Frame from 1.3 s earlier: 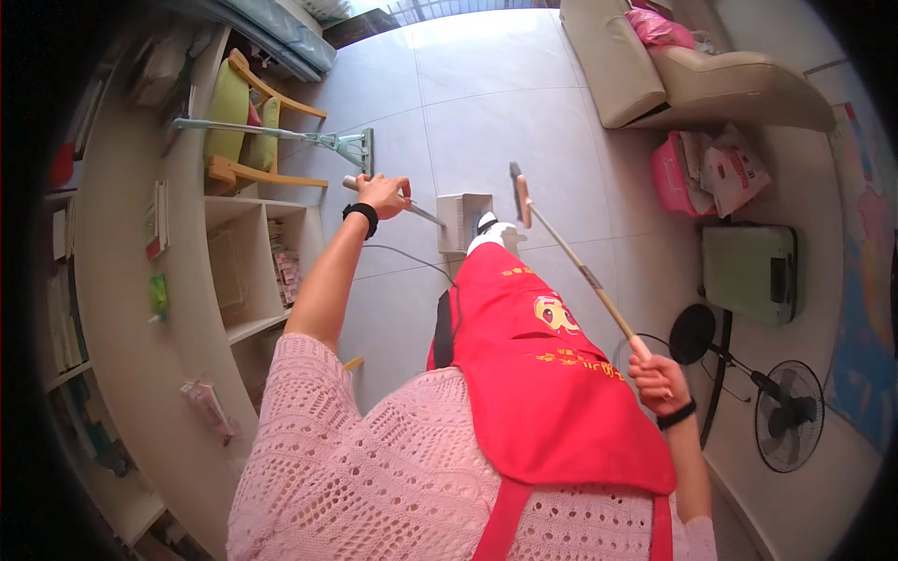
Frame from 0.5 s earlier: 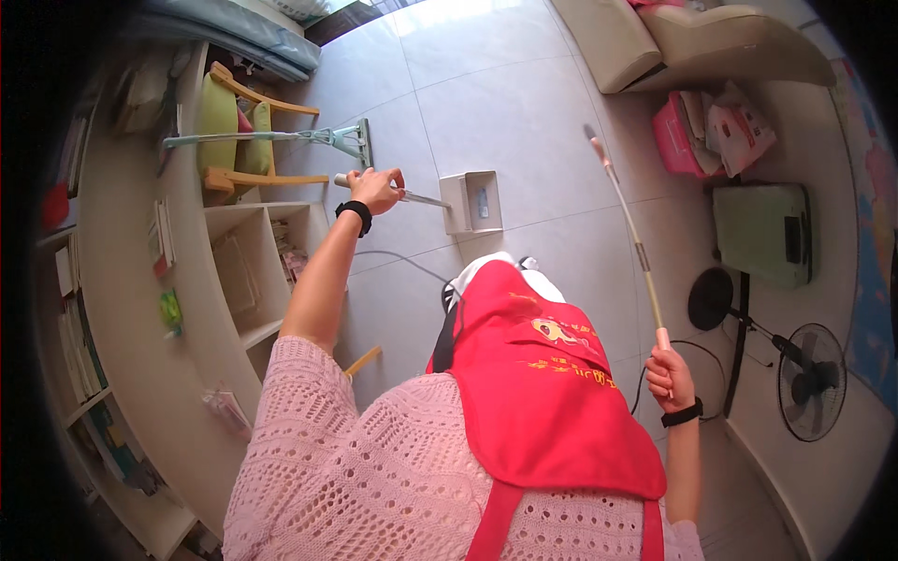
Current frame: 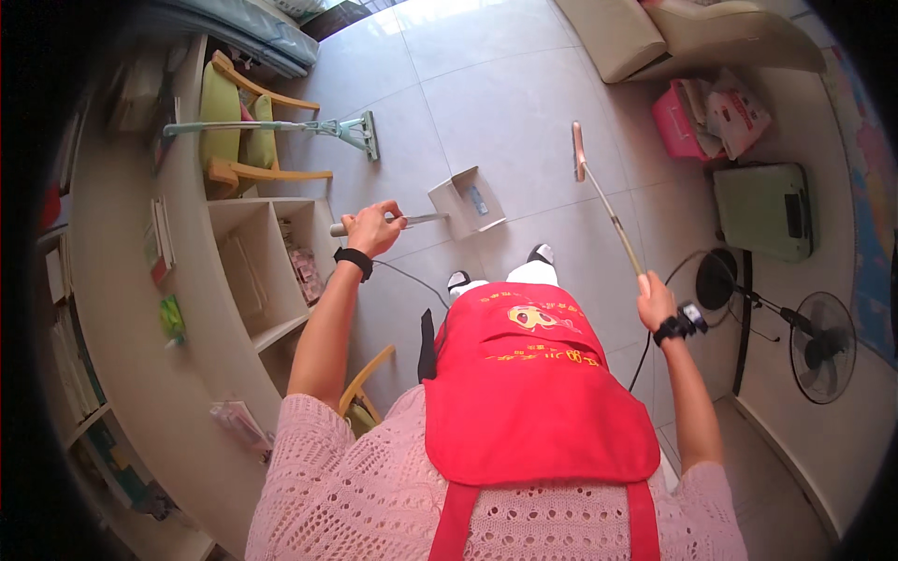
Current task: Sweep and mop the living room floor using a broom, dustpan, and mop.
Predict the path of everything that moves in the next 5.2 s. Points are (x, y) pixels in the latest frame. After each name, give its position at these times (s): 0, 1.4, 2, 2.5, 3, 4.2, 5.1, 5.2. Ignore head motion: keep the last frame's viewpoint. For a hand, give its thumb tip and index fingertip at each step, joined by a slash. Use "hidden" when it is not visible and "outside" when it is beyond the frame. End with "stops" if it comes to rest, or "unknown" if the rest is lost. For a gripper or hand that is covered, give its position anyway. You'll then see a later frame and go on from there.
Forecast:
pink long-handled broom: (605, 202) (581, 238) (550, 244) (486, 268) (520, 232) (497, 211) (530, 299) (538, 302)
beige long-handled dustpan: (459, 208) (444, 235) (427, 248) (416, 254) (411, 259) (451, 189) stops
left hand: (405, 224)/(399, 222) (411, 242)/(407, 241) (397, 253)/(393, 251) (390, 257)/(385, 255) (377, 271)/(374, 271) (429, 283)/(428, 272) (427, 275)/(425, 266) (425, 273)/(419, 266)
right hand: (644, 283)/(649, 287) (592, 307)/(593, 301) (590, 317)/(593, 312) (556, 326)/(556, 323) (537, 306)/(544, 295) (549, 315)/(546, 282) (604, 383)/(605, 361) (611, 393)/(615, 367)

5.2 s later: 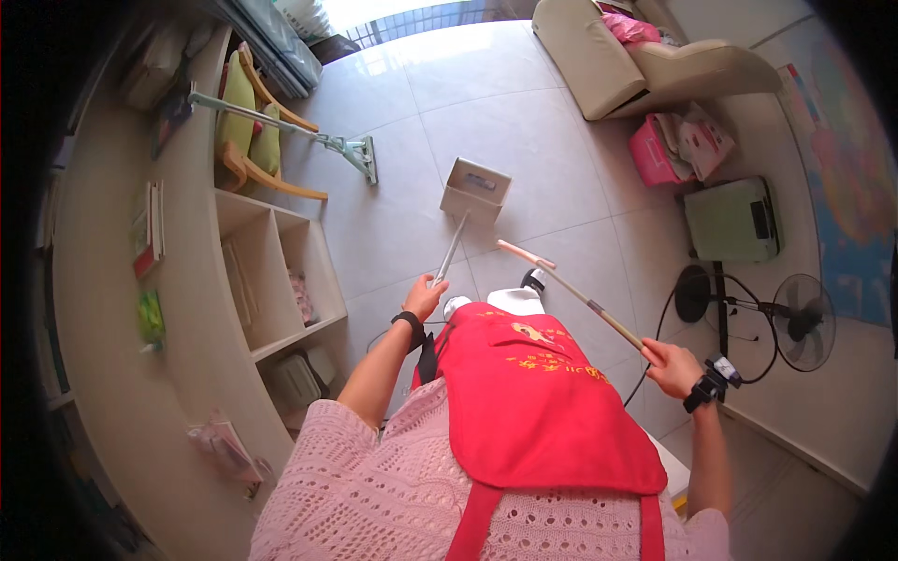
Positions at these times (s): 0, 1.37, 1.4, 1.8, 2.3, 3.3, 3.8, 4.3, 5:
pink long-handled broom: (574, 292) (674, 242) (675, 242) (697, 231) (699, 205) (677, 162) (663, 153) (652, 175) (652, 175)
beige long-handled dustpan: (471, 199) (544, 167) (548, 167) (576, 165) (588, 151) (587, 146) (594, 155) stops
left hand: (443, 283)/(433, 277) (550, 157)/(550, 148) (553, 153)/(554, 145) (611, 108)/(614, 112) (643, 102)/(646, 111) (656, 87)/(654, 88) (650, 78)/(658, 72) (430, 159)/(423, 153) (333, 161)/(329, 160)
right hand: (652, 364)/(650, 343) (715, 269)/(711, 271) (716, 269)/(712, 270) (732, 249)/(727, 249) (739, 217)/(734, 218) (709, 137)/(710, 141) (690, 104)/(685, 101) (694, 201)/(686, 206) (549, 65)/(545, 71)

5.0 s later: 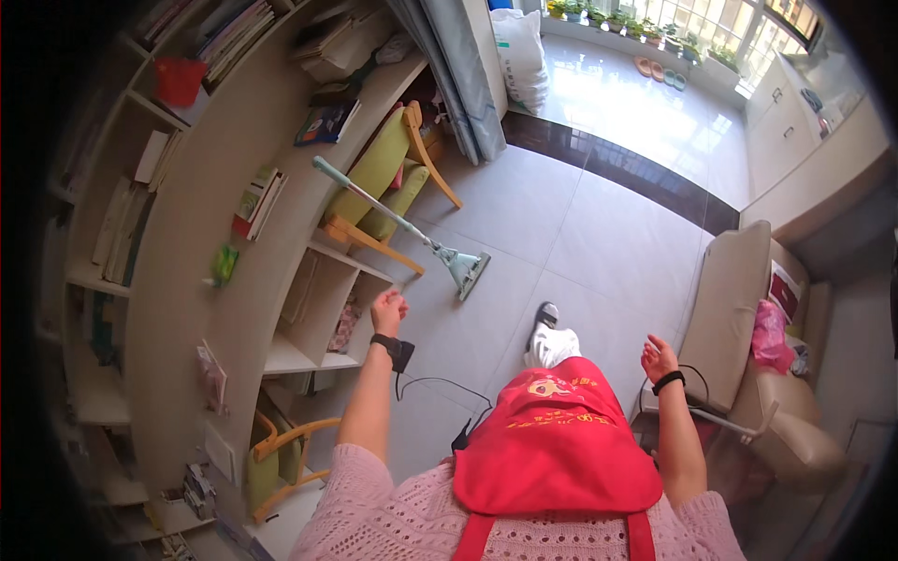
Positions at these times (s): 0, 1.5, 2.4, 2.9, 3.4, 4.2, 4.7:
mint green sponge mop: (417, 233) (479, 217) (480, 198) (484, 233) (480, 362) (512, 197) (471, 216)
left hand: (402, 298)/(402, 292) (490, 188)/(485, 181) (480, 200)/(472, 205) (461, 267)/(463, 264) (463, 414)/(455, 389) (503, 215)/(495, 207) (459, 240)/(453, 236)
right hand: (655, 338)/(649, 337) (478, 167)/(438, 194) (456, 214)/(456, 223) (453, 268)/(441, 275) (438, 452)/(419, 455) (476, 235)/(461, 232) (441, 262)/(425, 268)

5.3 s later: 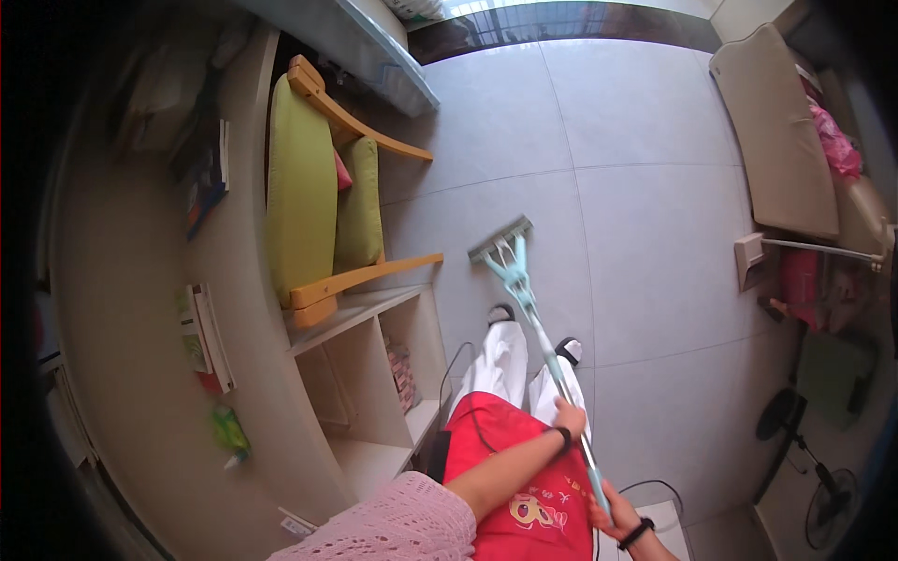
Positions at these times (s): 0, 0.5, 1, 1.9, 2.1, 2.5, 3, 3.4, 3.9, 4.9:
mint green sponge mop: (547, 349) (507, 268) (487, 326) (527, 473) (541, 470) (517, 360) (550, 414) (567, 444) (525, 313) (595, 259)
left hand: (579, 409)/(561, 404) (533, 318)/(517, 311) (508, 368)/(495, 357) (555, 498)/(543, 494) (563, 498)/(553, 494) (529, 370)/(516, 366) (562, 452)/(551, 444) (585, 488)/(573, 485) (535, 329)/(523, 331) (577, 325)/(569, 323)
right hand: (606, 482)/(594, 501) (551, 398)/(537, 417) (521, 442)/(508, 458) (567, 554)/outside outside (536, 455)/(529, 466) (562, 523)/(554, 532) (593, 550)/(585, 559) (556, 423)/(549, 431) (587, 381)/(573, 389)

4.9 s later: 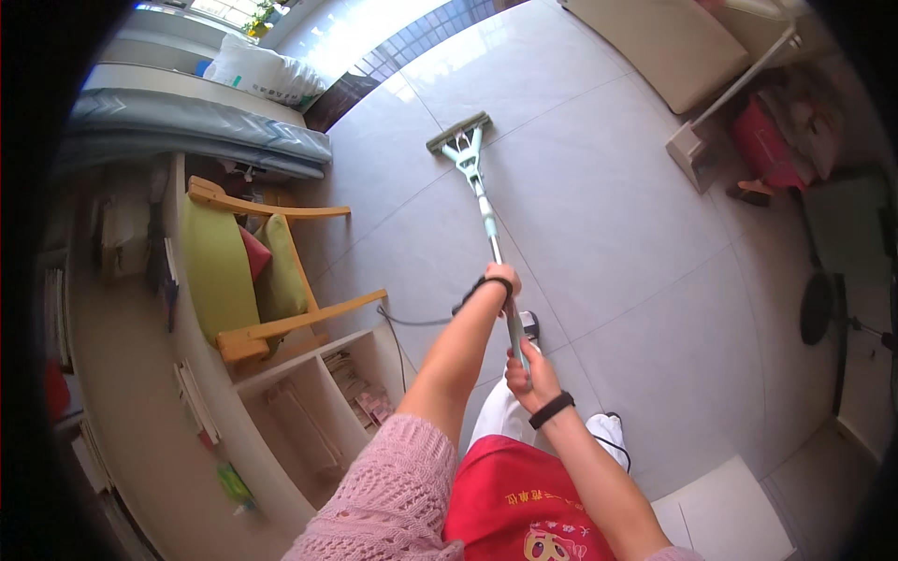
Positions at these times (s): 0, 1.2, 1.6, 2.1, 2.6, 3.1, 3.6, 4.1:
mint green sponge mop: (487, 213) (574, 381) (480, 308) (601, 444) (628, 419) (484, 263) (537, 249) (700, 389)
left hand: (515, 293)/(507, 295) (604, 435)/(592, 436) (512, 339)/(495, 332) (648, 479)/(623, 469) (668, 448)/(652, 444) (508, 274)/(507, 278) (567, 286)/(548, 285) (730, 424)/(711, 421)
right hand: (525, 339)/(513, 354) (623, 498)/(606, 498) (526, 404)/(511, 411) (677, 527)/(669, 541) (708, 496)/(695, 508) (560, 330)/(550, 337) (615, 349)/(603, 354) (773, 478)/(762, 481)

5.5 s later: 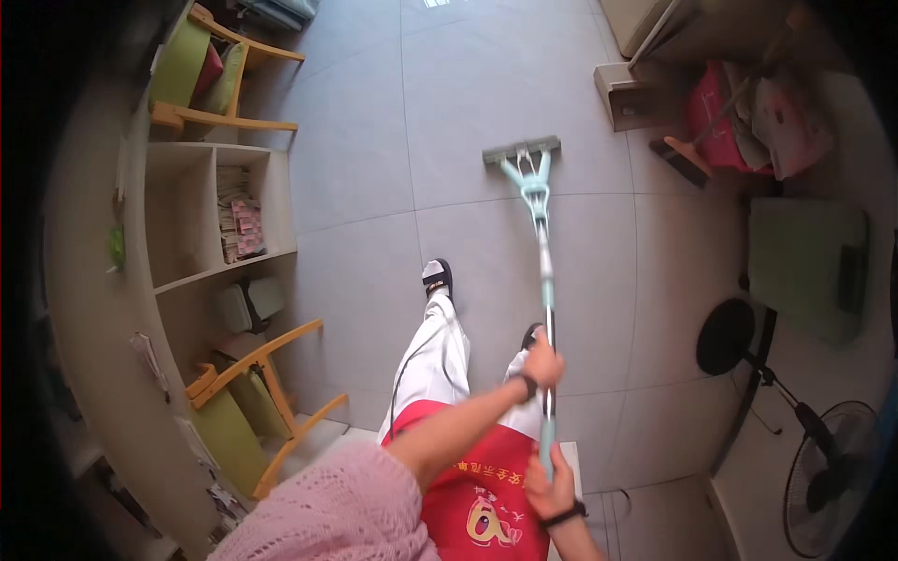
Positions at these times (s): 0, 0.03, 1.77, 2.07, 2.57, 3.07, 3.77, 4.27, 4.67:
mint green sponge mop: (546, 275) (538, 260) (515, 238) (519, 317) (508, 306) (489, 263) (443, 256) (459, 225) (508, 348)
left hand: (554, 367)/(541, 350) (549, 341)/(536, 325) (532, 304)/(520, 295) (532, 389)/(518, 371) (527, 379)/(514, 364) (512, 330)/(497, 320) (488, 305)/(476, 302) (485, 284)/(470, 277) (546, 422)/(525, 412)
right hand: (558, 457)/(540, 461) (554, 430)/(535, 435) (543, 386)/(521, 399) (540, 477)/(520, 487) (538, 468)/(520, 481) (522, 417)/(506, 433) (518, 384)/(508, 401) (504, 369)/(486, 377) (561, 501)/(547, 511)

